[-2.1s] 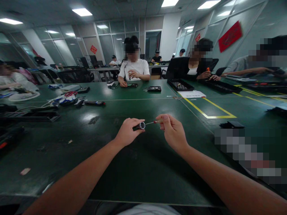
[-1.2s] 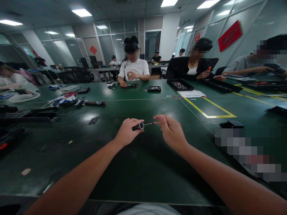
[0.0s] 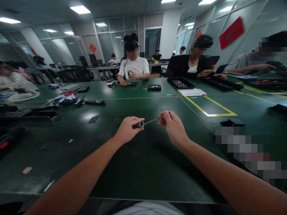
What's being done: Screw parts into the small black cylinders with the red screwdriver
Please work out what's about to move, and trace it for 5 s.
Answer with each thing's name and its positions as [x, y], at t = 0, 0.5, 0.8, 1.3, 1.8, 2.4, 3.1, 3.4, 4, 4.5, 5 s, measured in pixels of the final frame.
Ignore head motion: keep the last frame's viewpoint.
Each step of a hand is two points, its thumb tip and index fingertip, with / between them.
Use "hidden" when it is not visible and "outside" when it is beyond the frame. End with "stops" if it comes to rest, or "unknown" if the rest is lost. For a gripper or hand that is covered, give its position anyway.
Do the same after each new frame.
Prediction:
right hand: [163, 111]/[160, 115] [156, 117]/[154, 118] [156, 117]/[154, 119] [158, 115]/[155, 117] [160, 113]/[155, 118] [158, 116]/[154, 115] [162, 112]/[158, 116] [164, 110]/[161, 115] [161, 112]/[158, 115] [163, 112]/[157, 118] [160, 117]/[154, 114]

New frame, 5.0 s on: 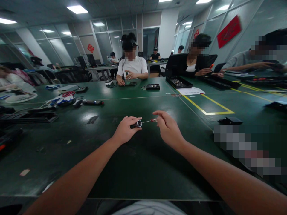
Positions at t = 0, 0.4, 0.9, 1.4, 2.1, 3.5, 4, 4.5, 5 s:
small silver insert part: hidden hidden hidden hidden hidden [142, 126] [142, 126] [142, 127] [151, 132]
right hand: [158, 116]/[152, 114] [156, 116]/[151, 112] [156, 117]/[153, 111] [155, 116]/[155, 115] [160, 111]/[158, 114] [155, 116]/[154, 119] [156, 116]/[155, 118] [154, 117]/[153, 119] [157, 115]/[156, 117]

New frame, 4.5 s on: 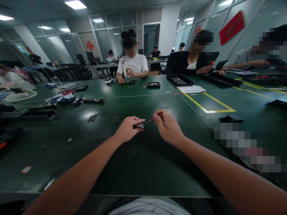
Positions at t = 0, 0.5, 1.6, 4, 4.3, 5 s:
small black cylinder with silver rim: [139, 125] [138, 122] [149, 130] hidden [67, 121] [136, 120]
small silver insert part: [142, 125] [151, 130] hidden hidden hidden hidden
left hand: [142, 130]/[145, 120] [141, 126]/[143, 116] [153, 133]/[152, 129] unknown

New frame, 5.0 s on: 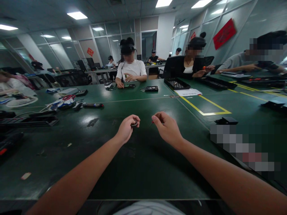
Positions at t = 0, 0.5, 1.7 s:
left hand: [135, 123]/[138, 121] [138, 127]/[139, 121] [139, 129]/[141, 121]

